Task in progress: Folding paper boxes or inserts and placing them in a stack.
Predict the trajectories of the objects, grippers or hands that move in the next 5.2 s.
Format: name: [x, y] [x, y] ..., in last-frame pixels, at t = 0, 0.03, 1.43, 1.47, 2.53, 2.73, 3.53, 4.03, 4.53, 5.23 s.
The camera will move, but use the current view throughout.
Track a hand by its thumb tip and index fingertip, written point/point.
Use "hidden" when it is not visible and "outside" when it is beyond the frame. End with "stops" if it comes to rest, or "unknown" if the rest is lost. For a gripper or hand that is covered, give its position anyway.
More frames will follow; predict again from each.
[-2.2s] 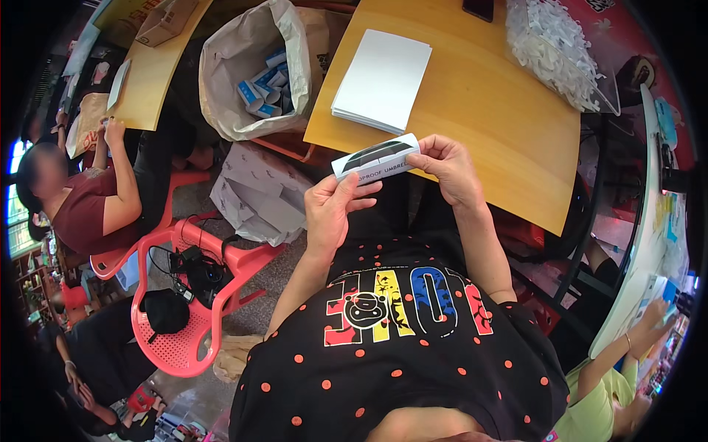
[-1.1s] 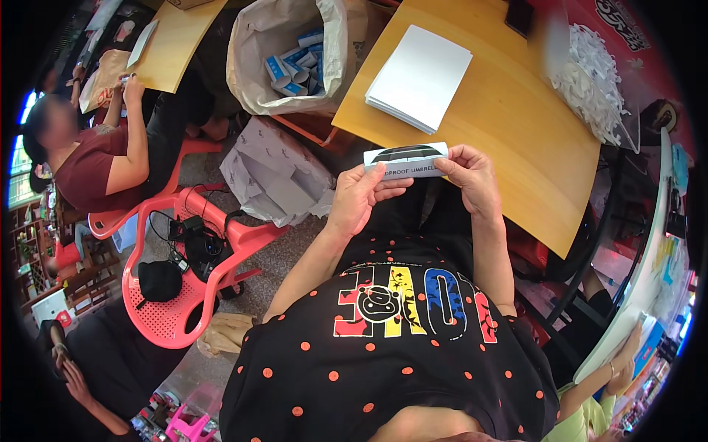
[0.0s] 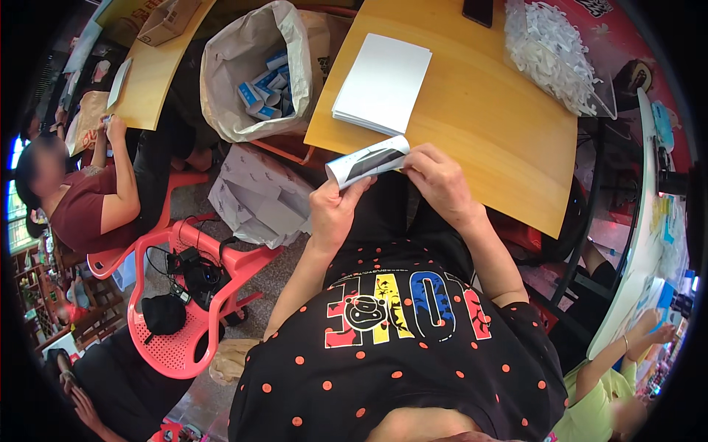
printed umbrella paper sleeve: [368, 161] [369, 162] [362, 159] [364, 159] [363, 159] [348, 163] [352, 148] [351, 155] [361, 159] [332, 153]
white adhesive backing strip: hidden hidden hidden hidden [382, 239] [549, 81] hidden hidden hidden hidden
left hand: [365, 179]/[366, 167] [366, 179]/[366, 168] [363, 178]/[359, 165] [364, 178]/[360, 165] [357, 187]/[356, 176] [347, 181]/[346, 165] [336, 157]/[342, 149] [340, 165]/[346, 157] [339, 163]/[353, 161] [294, 163]/[299, 174]
right hand: [410, 169]/[410, 164] [410, 169]/[411, 165] [413, 151]/[412, 148] [412, 152]/[412, 150] [424, 262]/[427, 260] [568, 116]/[562, 115] [398, 147]/[401, 143] [386, 150]/[385, 139] [390, 148]/[382, 152] [413, 137]/[400, 151]

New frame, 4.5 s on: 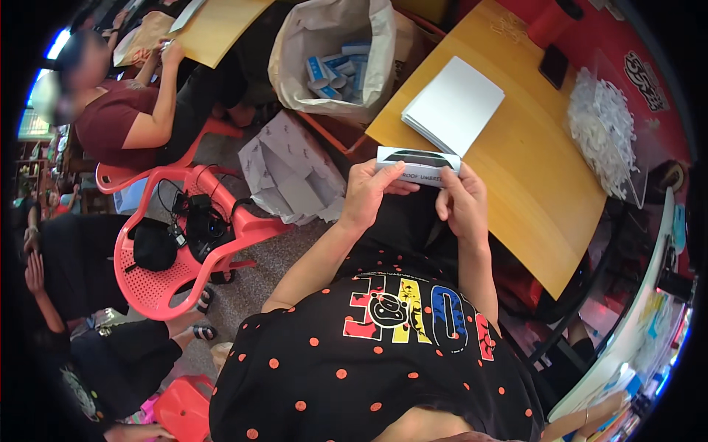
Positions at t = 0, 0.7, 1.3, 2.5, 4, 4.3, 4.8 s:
printed umbrella paper sleeve: [418, 167] [394, 151] hidden hidden hidden hidden hidden
printed umbrella paper sleeve: [454, 104] [454, 104] [454, 104] [422, 188] [425, 180] stops
left hand: [398, 163]/[409, 166] [355, 148]/[355, 159] [351, 155]/[355, 149] [395, 189]/[419, 183] [402, 186]/[411, 182] [403, 183]/[419, 183] [404, 185]/[418, 183]
right hand: [447, 167]/[437, 167] [470, 164]/[454, 172] [456, 151]/[458, 141] [458, 183]/[453, 180] [458, 185]/[458, 179] stops

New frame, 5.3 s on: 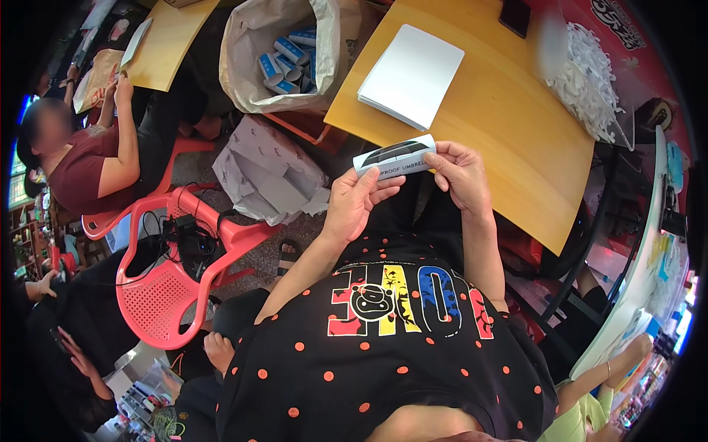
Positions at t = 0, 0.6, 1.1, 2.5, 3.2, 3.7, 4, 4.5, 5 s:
printed umbrella paper sleeve: [395, 159] [393, 159] [389, 160] [382, 158] [379, 146] [377, 146] [380, 147] [380, 152] [384, 158]
right hand: [428, 154]/[424, 150] [426, 154]/[421, 151] [422, 157]/[419, 154] [415, 162]/[416, 154] [420, 165]/[424, 160] [418, 161]/[421, 156] [419, 160]/[420, 154] [428, 151]/[426, 152] [422, 159]/[427, 166]

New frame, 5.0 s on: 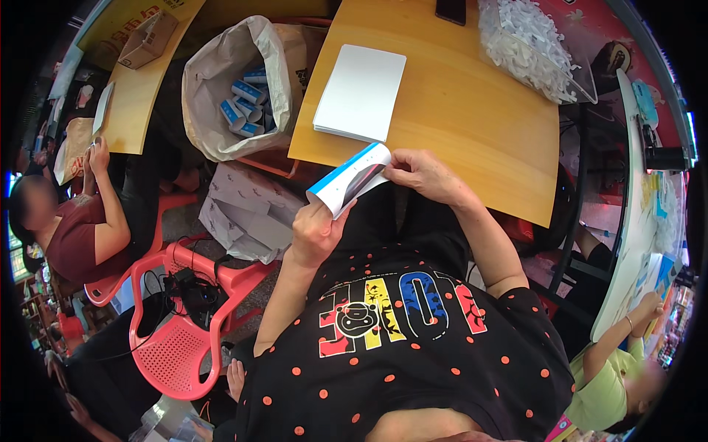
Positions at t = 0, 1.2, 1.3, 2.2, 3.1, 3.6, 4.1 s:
printed umbrella paper sleeve: [350, 179] [335, 165] [335, 162] [342, 152] [362, 152] [355, 172] [221, 104]
left hand: [350, 202]/[345, 192] [319, 179]/[327, 170] [315, 176]/[326, 166] [325, 162]/[336, 153] [348, 160]/[356, 156] [324, 183]/[325, 190] [232, 140]/[222, 136]
right hand: [386, 171]/[393, 177] [533, 35]/[523, 24] [556, 23]/[555, 16] [388, 139]/[389, 141] [384, 148]/[380, 144] [390, 162]/[389, 174] [385, 137]/[385, 125]

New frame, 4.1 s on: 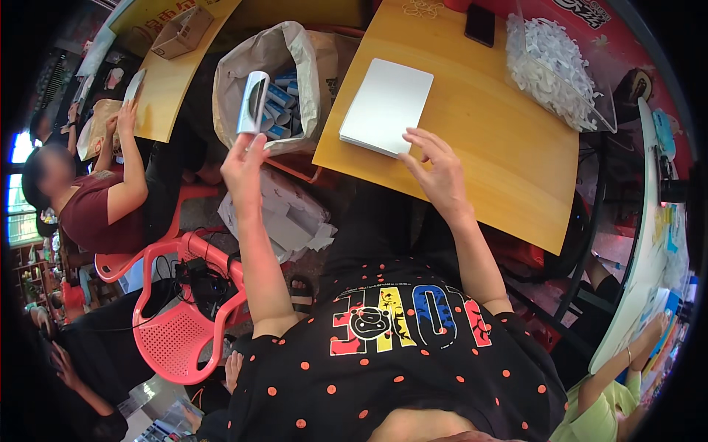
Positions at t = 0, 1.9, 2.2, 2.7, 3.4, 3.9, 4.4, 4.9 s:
printed umbrella paper sleeve: [387, 105] [382, 186] [385, 188] [384, 183] [385, 183] [379, 185] [384, 182] [374, 177]
left hand: [261, 140]/[251, 135] [347, 206]/[355, 195] [357, 210]/[367, 197] [364, 203]/[370, 194] [360, 194]/[373, 187] [355, 192]/[368, 191] [364, 191]/[374, 183] [355, 186]/[366, 181]
right hand: [409, 153]/[410, 141] [420, 182]/[419, 179] [421, 182]/[424, 182] [417, 183]/[425, 183] [417, 181]/[417, 174] [407, 188]/[404, 184] [408, 183]/[403, 179] [415, 184]/[418, 171]

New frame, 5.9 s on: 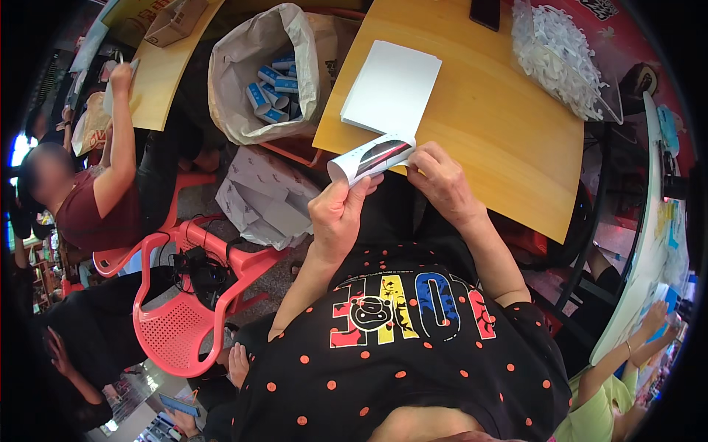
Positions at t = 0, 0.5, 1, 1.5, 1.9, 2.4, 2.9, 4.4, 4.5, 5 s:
printed umbrella paper sleeve: [372, 159] [371, 157] [373, 163] [373, 166] [374, 162] [382, 162] [367, 154] [393, 147] [392, 150] [389, 174]
white adhesive backing strip: hidden hidden hidden hidden [410, 166] [379, 207] hidden hidden hidden hidden
left hand: [367, 178]/[368, 170] [366, 178]/[367, 172] [365, 185]/[364, 173] [358, 189]/[359, 175] [362, 188]/[363, 174] [375, 189]/[371, 181] [332, 160]/[349, 154] [385, 155]/[381, 148] [371, 153]/[379, 152] [354, 176]/[353, 185]
right hand: [415, 169]/[419, 166] [411, 166]/[416, 163] [419, 167]/[417, 168] [418, 171]/[420, 176] [429, 178]/[428, 172] [387, 236]/[384, 230] [604, 57]/[609, 52] [415, 151]/[409, 148] [424, 151]/[413, 151] [423, 160]/[420, 171]

